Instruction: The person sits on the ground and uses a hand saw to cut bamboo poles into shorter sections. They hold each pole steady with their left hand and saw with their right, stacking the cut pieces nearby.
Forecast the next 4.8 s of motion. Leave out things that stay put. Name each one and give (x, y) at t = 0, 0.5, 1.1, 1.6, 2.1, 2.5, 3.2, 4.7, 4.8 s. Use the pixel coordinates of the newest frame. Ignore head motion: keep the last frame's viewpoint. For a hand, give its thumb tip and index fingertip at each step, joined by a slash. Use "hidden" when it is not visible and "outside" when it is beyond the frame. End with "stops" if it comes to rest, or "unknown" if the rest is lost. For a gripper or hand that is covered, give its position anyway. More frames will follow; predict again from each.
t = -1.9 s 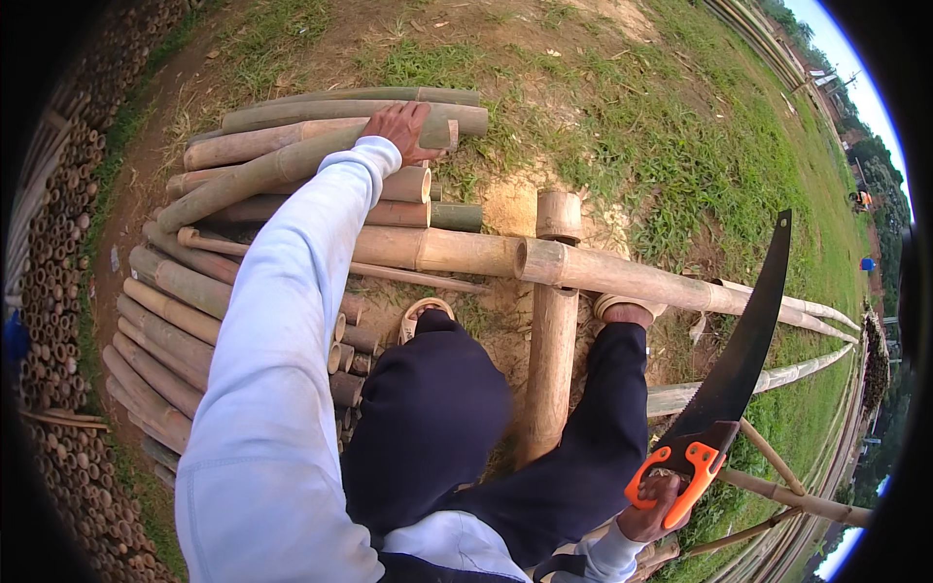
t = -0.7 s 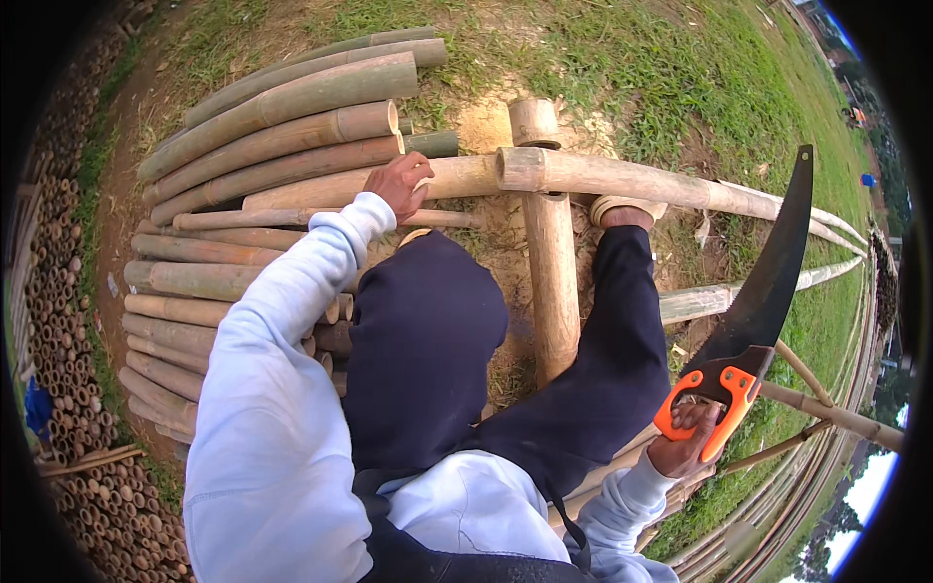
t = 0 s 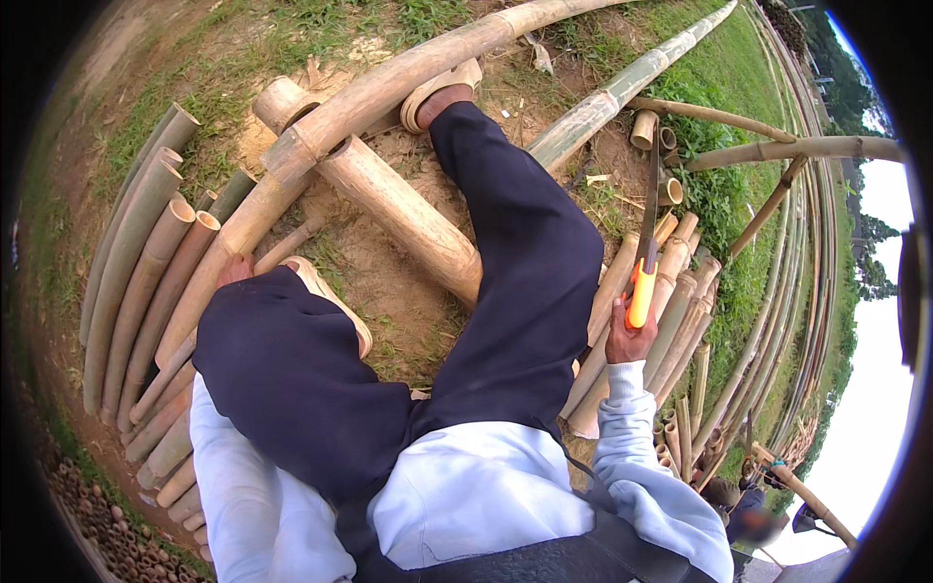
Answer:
hand saw with orange handle: (647, 233) hidden hidden hidden (596, 202) (598, 199) (594, 200) (694, 225) (695, 218)
long pale bamboo pole: (466, 44) (466, 44) (466, 44) (466, 44) (511, 26) (526, 15) (389, 78) (399, 83) (399, 83)
thin bamboo stick: (187, 350) (168, 350) (204, 433) (237, 372) (188, 482) (188, 482) (188, 482) (134, 347) (137, 349)
left hand: (257, 271)/(251, 262) (243, 262)/(231, 232) (277, 345)/(254, 319) (263, 337)/(239, 313) (377, 133)/(347, 98) (363, 124)/(339, 92) (156, 372)/(134, 329) (216, 256)/(206, 199) (229, 246)/(214, 194)
right hand: (619, 301)/(627, 299) (570, 295)/(585, 279) (492, 220)/(505, 199) (401, 105)/(418, 87) (422, 78)/(440, 67) (422, 81)/(440, 70) (420, 101)/(437, 89) (699, 258)/(691, 256) (704, 254)/(696, 252)

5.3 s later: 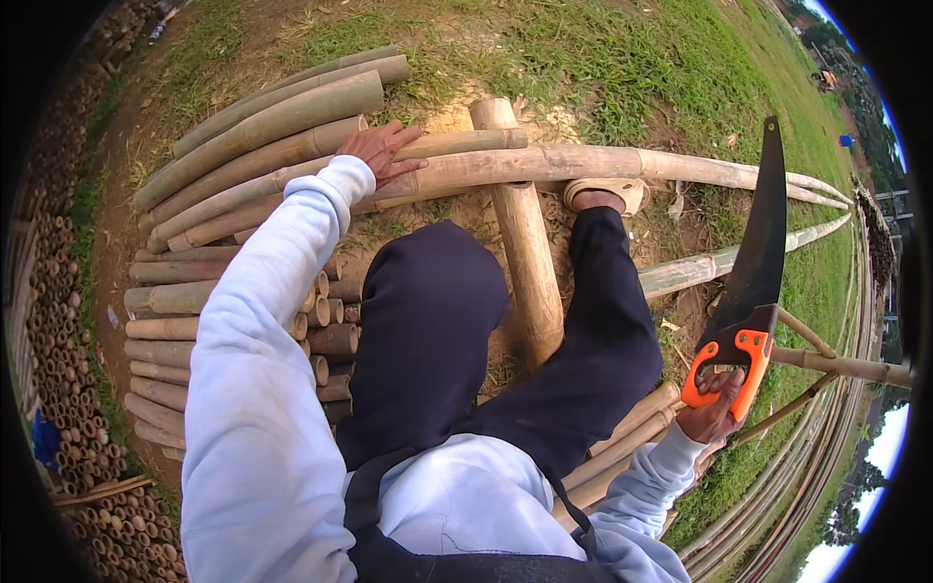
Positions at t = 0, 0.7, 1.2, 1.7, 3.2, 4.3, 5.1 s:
hand saw with orange handle: (751, 284) (652, 245) (639, 250) (534, 228) (501, 205) stops
thin bamboo stick: (318, 168) (325, 174) (325, 175) (308, 175) (289, 175) (296, 182) (319, 175)
left hand: (423, 167)/(416, 135) (451, 196)/(449, 144) (440, 193)/(429, 160) (437, 170)/(420, 146) (455, 160)/(426, 147) (446, 185)/(430, 160) (435, 194)/(427, 144)
right hand: (741, 375)/(725, 380) (665, 349)/(664, 331) (646, 356)/(648, 341) (544, 333)/(555, 321) (515, 294)/(516, 285) (518, 295)/(518, 291) (492, 310)/(504, 298)

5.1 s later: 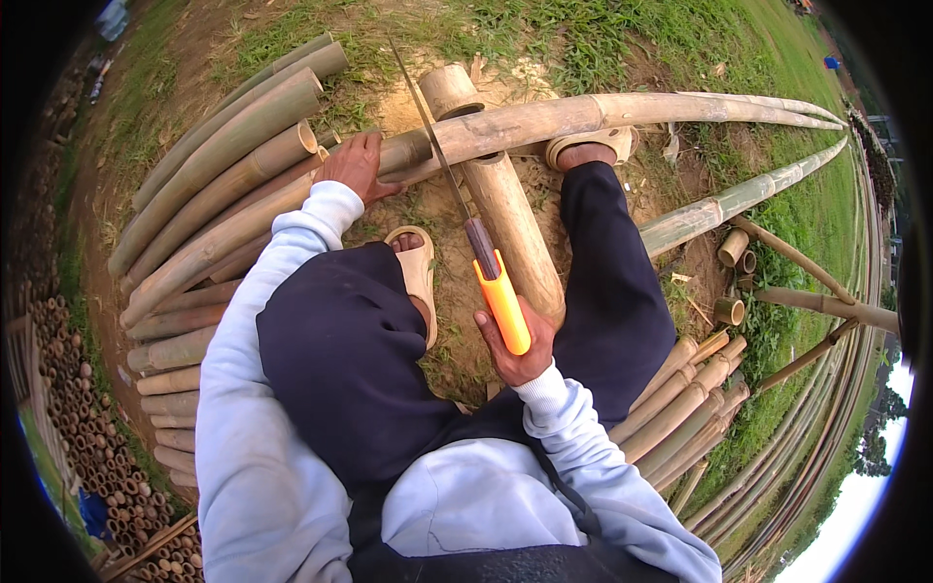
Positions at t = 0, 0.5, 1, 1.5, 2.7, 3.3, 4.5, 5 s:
hand saw with orange handle: (461, 201) (457, 194) (445, 161) (450, 168) (483, 282) (455, 166) (473, 242) (467, 230)
thin bamboo stick: (262, 210) (270, 205) (261, 207) (259, 204) (261, 202) (253, 197) (228, 265) (228, 265)
left hand: (397, 188)/(376, 135) (390, 185)/(371, 151) (392, 183)/(369, 149) (392, 177)/(369, 152) (384, 183)/(366, 152) (393, 170)/(372, 148) (363, 183)/(341, 149) (361, 185)/(341, 149)
right hand: (475, 316)/(487, 300) (476, 298)/(481, 286) (461, 268)/(468, 262) (467, 280)/(472, 272) (498, 373)/(498, 346) (475, 261)/(482, 265) (491, 364)/(491, 353) (489, 348)/(489, 332)

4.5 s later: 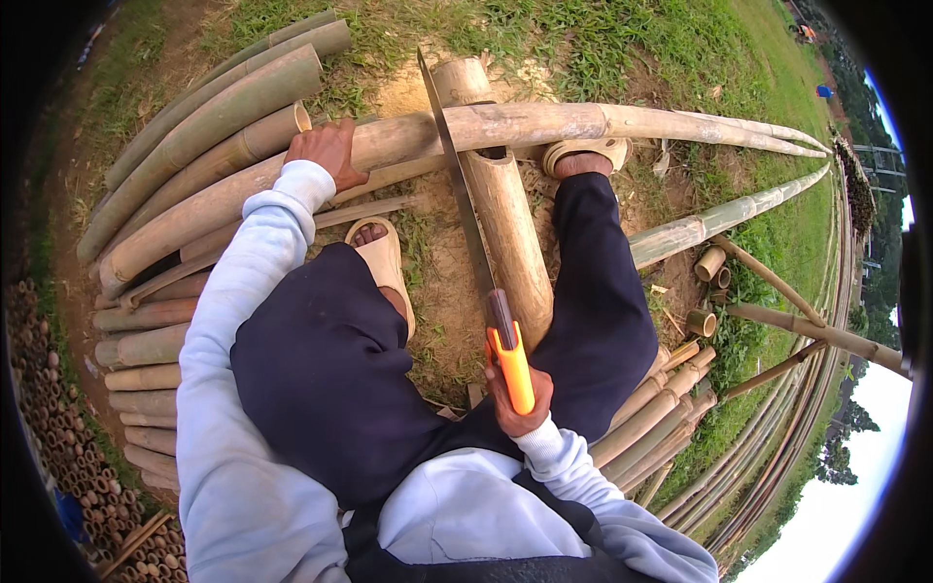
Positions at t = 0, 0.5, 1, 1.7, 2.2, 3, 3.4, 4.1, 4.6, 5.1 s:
hand saw with orange handle: (477, 248) (473, 235) (480, 255) (475, 202) (481, 231) (470, 201) (457, 125) (455, 128) (467, 195) (473, 278)
right hand: (488, 372)/(488, 361) (488, 357)/(488, 340) (491, 380)/(494, 357) (487, 304)/(488, 293) (495, 349)/(496, 333) (477, 310)/(481, 301) (461, 229)/(464, 233) (450, 228)/(462, 220) (473, 299)/(476, 291) (474, 370)/(482, 369)

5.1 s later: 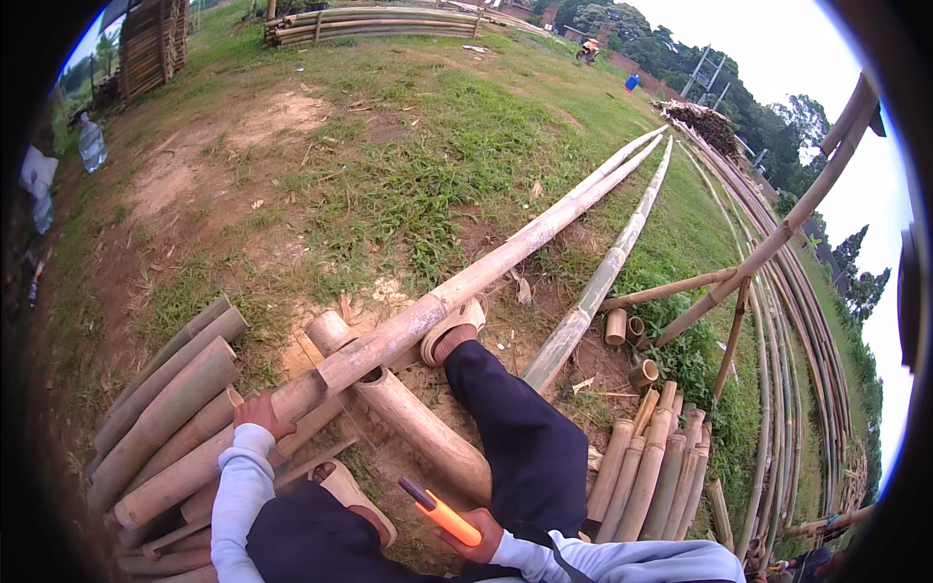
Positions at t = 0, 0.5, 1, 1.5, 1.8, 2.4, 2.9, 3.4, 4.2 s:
hand saw with orange handle: (397, 474) (366, 431) (363, 419) (373, 429) (382, 440) (404, 470) (408, 473) (404, 468) (329, 378)
long pale bamboo pole: (420, 318) (408, 326) (407, 327) (405, 327) (404, 327) (404, 329) (403, 330) (402, 328) (412, 324)
right hand: (434, 534)/(443, 532) (413, 500)/(416, 493) (411, 487)/(411, 480) (423, 498)/(421, 490) (436, 514)/(433, 501) (460, 535)/(449, 519) (467, 547)/(457, 536) (463, 539)/(458, 529) (368, 450)/(381, 454)

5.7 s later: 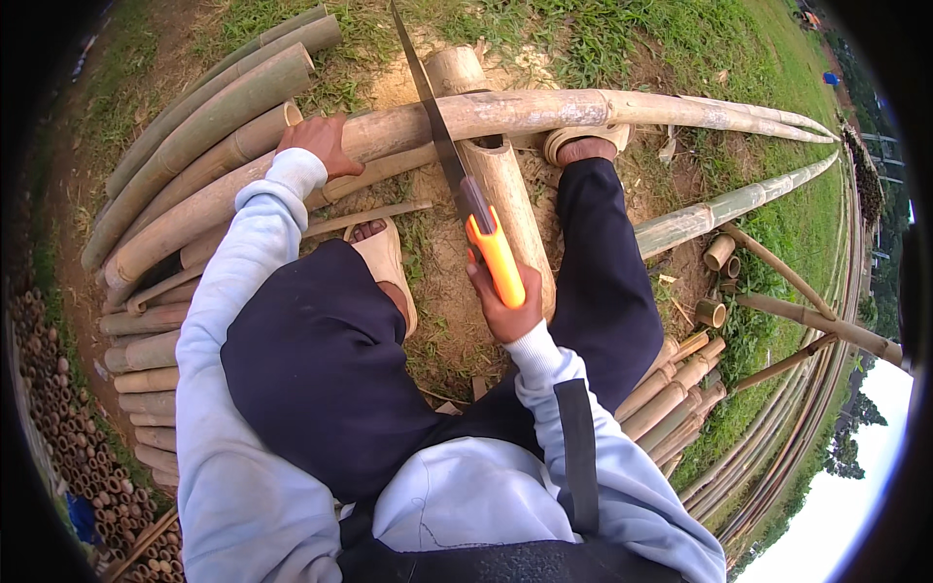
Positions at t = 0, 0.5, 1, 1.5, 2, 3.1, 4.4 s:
hand saw with orange handle: (452, 168) (461, 196) (440, 121) (445, 140) (459, 185) (446, 139) (435, 129)
left hand: (353, 168)/(332, 134) (350, 172)/(333, 128) (353, 162)/(333, 127) (355, 161)/(334, 125) (354, 178)/(334, 135) (357, 162)/(337, 125) (341, 167)/(323, 114)
right hand: (467, 269)/(475, 272) (483, 308)/(484, 301) (442, 218)/(452, 220) (456, 237)/(466, 244) (479, 293)/(485, 289) (461, 235)/(471, 243) (431, 231)/(447, 217)

